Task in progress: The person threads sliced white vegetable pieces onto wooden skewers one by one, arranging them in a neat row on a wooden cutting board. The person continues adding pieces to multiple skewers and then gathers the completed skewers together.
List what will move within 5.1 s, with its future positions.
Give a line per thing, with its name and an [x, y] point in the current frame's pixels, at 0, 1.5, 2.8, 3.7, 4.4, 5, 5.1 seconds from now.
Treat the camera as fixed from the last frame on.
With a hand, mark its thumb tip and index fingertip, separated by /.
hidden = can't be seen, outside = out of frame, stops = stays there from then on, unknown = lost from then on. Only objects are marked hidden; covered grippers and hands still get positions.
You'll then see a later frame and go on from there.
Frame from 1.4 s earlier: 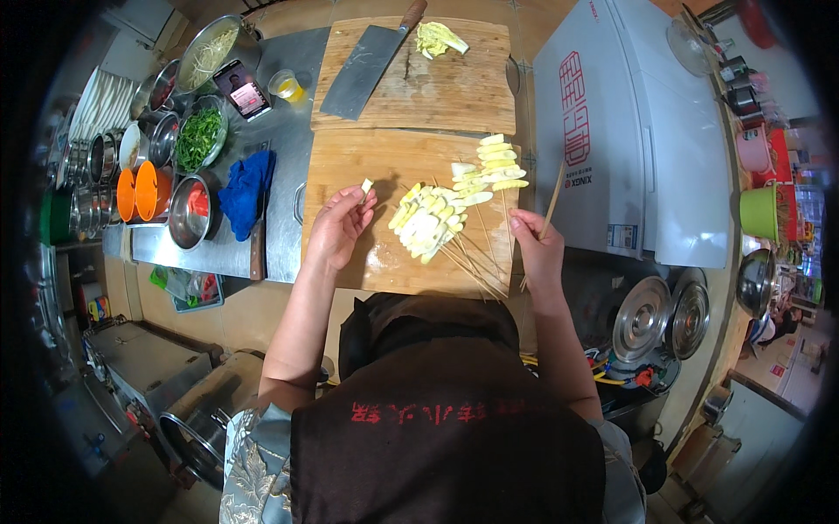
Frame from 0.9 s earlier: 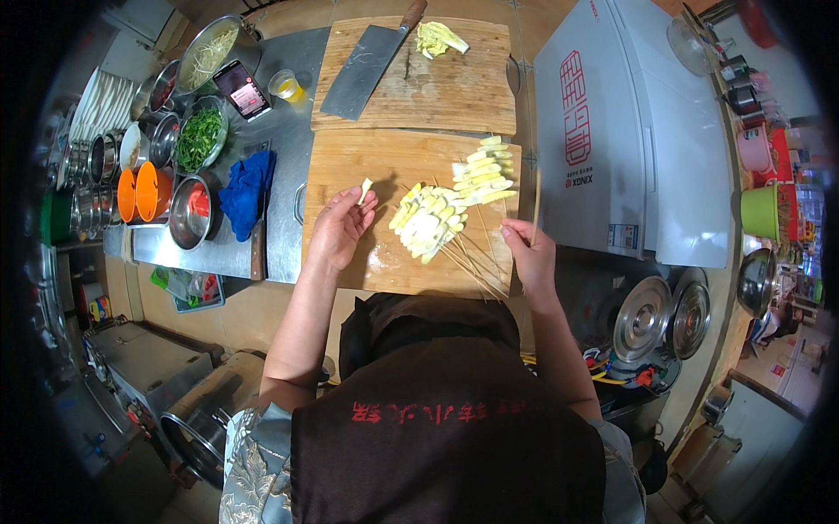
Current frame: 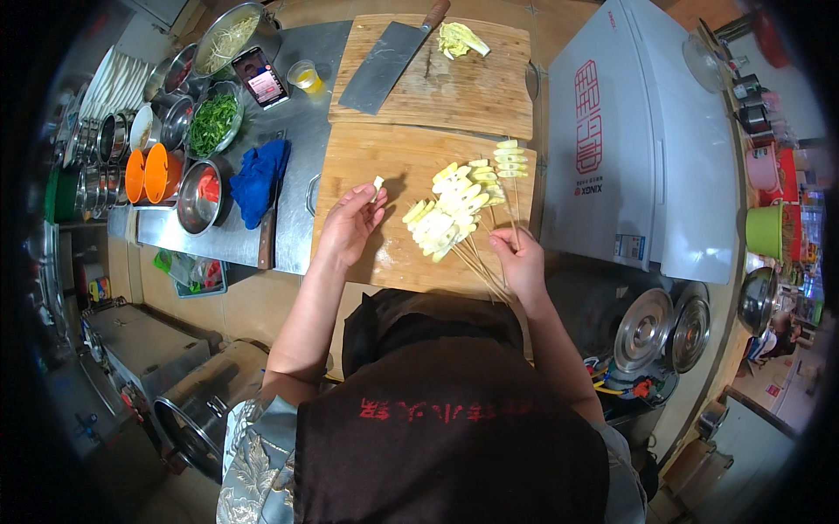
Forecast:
small white vegetable piece: [379, 183] [382, 189] [418, 188] hidden hidden hidden hidden
bare wooden skewer: [514, 233] [463, 245] [503, 239] [506, 236] [489, 249] stops
bunch of vegetable skewers: [440, 228] [440, 228] [444, 228] [447, 214] [443, 211] [435, 224] [436, 225]
skewer of vegetable slices: [461, 190] [474, 172] stops
left hand: [367, 189]/[373, 188] [372, 192]/[377, 191] [405, 192]/[412, 192] [433, 212]/[445, 208] [439, 207]/[447, 201] [413, 180]/[424, 180] [415, 181]/[425, 182]
right hand: [492, 239]/[495, 237] [471, 249]/[478, 246] [479, 264]/[481, 259] [470, 246]/[471, 243] [462, 259]/[456, 246] [459, 263]/[453, 252] [459, 264]/[454, 254]

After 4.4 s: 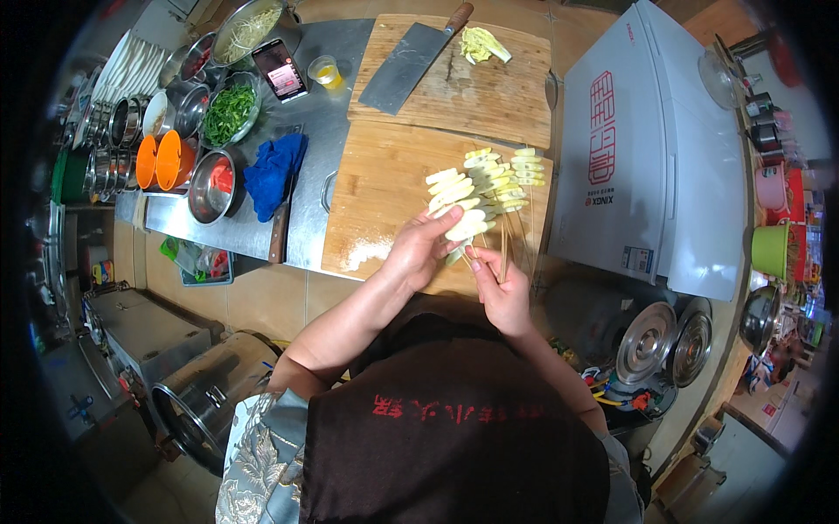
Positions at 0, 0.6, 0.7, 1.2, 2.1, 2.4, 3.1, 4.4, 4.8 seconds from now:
bare wooden skewer: [503, 255] [496, 258] [499, 258] [510, 246] [463, 258] [495, 238] [465, 240] hidden [483, 252]
bunch of vegetable skewers: [461, 215] [452, 228] [453, 228] [465, 223] [455, 225] [448, 201] [385, 200] [390, 197] [421, 193]
skewer of vegetable slices: [493, 177] [493, 177] [493, 177] [493, 177] [493, 177] [493, 177] [493, 177] [470, 167] hidden
left hand: [457, 211]/[464, 206] [432, 183]/[442, 183] [434, 184]/[444, 185] [431, 183]/[444, 184] [383, 231]/[384, 220] [428, 265]/[439, 263] [408, 234]/[423, 225] [404, 232]/[420, 224] [435, 229]/[450, 223]
right hand: [476, 263]/[471, 251] [472, 268]/[467, 256] [473, 269]/[468, 258] [489, 253]/[481, 244] [476, 275]/[486, 271] [465, 261]/[465, 261] [478, 260]/[495, 257] [471, 225]/[483, 228] [451, 249]/[449, 251]

